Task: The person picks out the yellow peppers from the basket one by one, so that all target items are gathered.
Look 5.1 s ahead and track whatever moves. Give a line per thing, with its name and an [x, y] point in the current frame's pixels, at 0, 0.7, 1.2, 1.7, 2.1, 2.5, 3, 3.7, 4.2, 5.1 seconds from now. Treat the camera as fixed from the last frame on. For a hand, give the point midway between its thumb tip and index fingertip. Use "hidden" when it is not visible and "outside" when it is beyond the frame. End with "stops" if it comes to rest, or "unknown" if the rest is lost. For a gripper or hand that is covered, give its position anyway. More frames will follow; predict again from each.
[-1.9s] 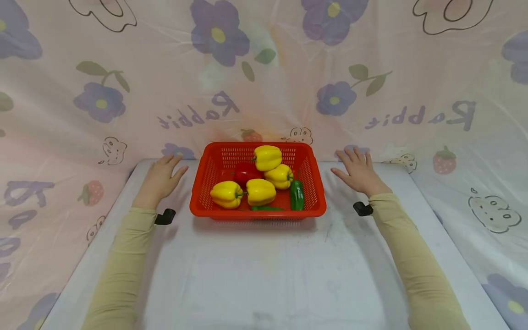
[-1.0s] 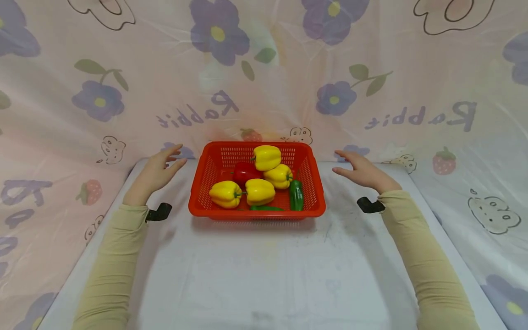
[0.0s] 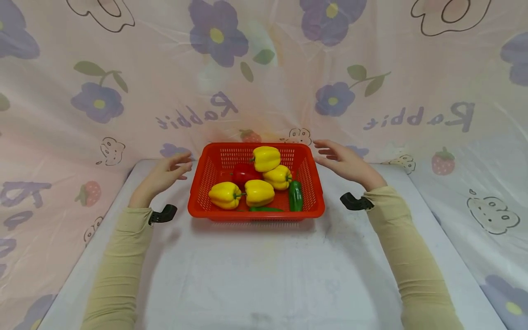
left hand: [193, 160] [197, 167] [198, 172] stops
right hand: [317, 151] [302, 150] [293, 147] [282, 150] [275, 153] [272, 153] [270, 152] [272, 152] [272, 154] [277, 153]

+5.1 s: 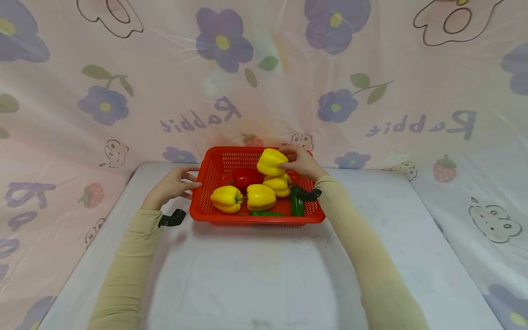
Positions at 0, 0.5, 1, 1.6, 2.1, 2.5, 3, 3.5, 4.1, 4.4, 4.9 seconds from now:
yellow bell pepper: [272, 162] [290, 157] [309, 155] [327, 157] [329, 163] [325, 172] [324, 178] stops
right hand: [280, 158] [299, 152] [320, 153] [337, 156] [340, 163] [337, 172] [336, 180] [336, 180] [336, 183] stops

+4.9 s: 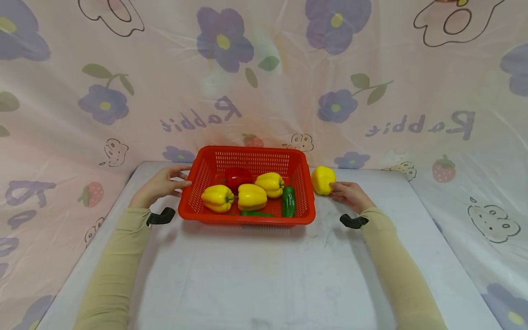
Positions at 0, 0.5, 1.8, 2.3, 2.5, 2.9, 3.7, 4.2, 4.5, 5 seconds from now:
right hand: [334, 185] [345, 174] [323, 154] [299, 162] [288, 168] [272, 177] [257, 190] [253, 190] stops

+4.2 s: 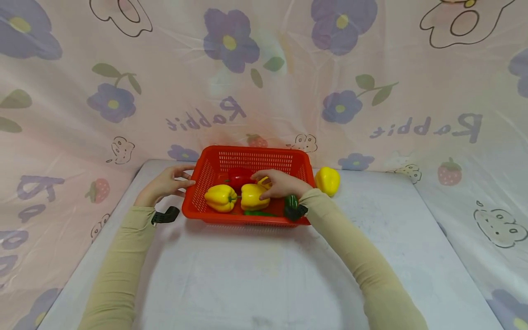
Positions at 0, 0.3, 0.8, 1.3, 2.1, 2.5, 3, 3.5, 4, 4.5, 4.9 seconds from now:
yellow bell pepper: [255, 197] [255, 197] [255, 198] [255, 198] [255, 199] [256, 199] [256, 200] [258, 200] [267, 194] [282, 185] [297, 178]
right hand: [257, 190] [255, 191] [254, 192] [254, 192] [256, 194] [258, 194] [256, 195] [258, 195] [267, 188] [284, 179] [300, 172]

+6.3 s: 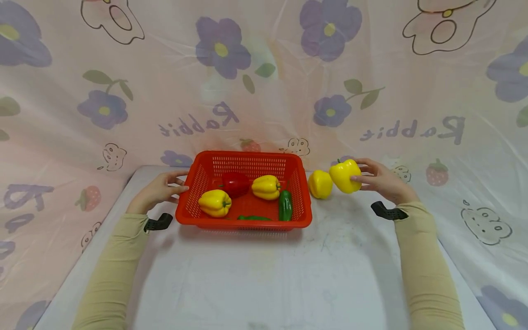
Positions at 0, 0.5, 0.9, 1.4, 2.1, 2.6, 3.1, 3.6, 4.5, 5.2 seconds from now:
yellow bell pepper: [346, 176] [349, 181] [347, 185] stops
right hand: [354, 169] [359, 176] [357, 179] [356, 181] [357, 182] [359, 182] [359, 184] [359, 185] [369, 171] [345, 163]

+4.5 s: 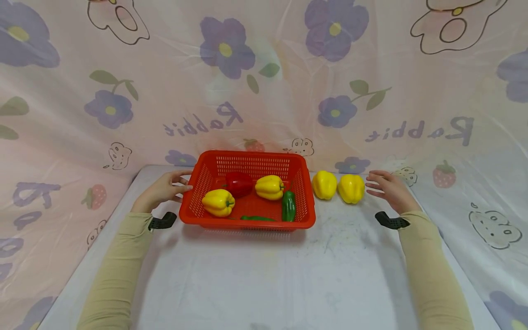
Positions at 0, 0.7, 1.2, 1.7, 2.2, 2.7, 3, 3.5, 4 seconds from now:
right hand: [374, 172] [350, 164] [327, 164] [306, 165] [293, 168] [284, 169] [280, 169] [275, 173] [274, 173]

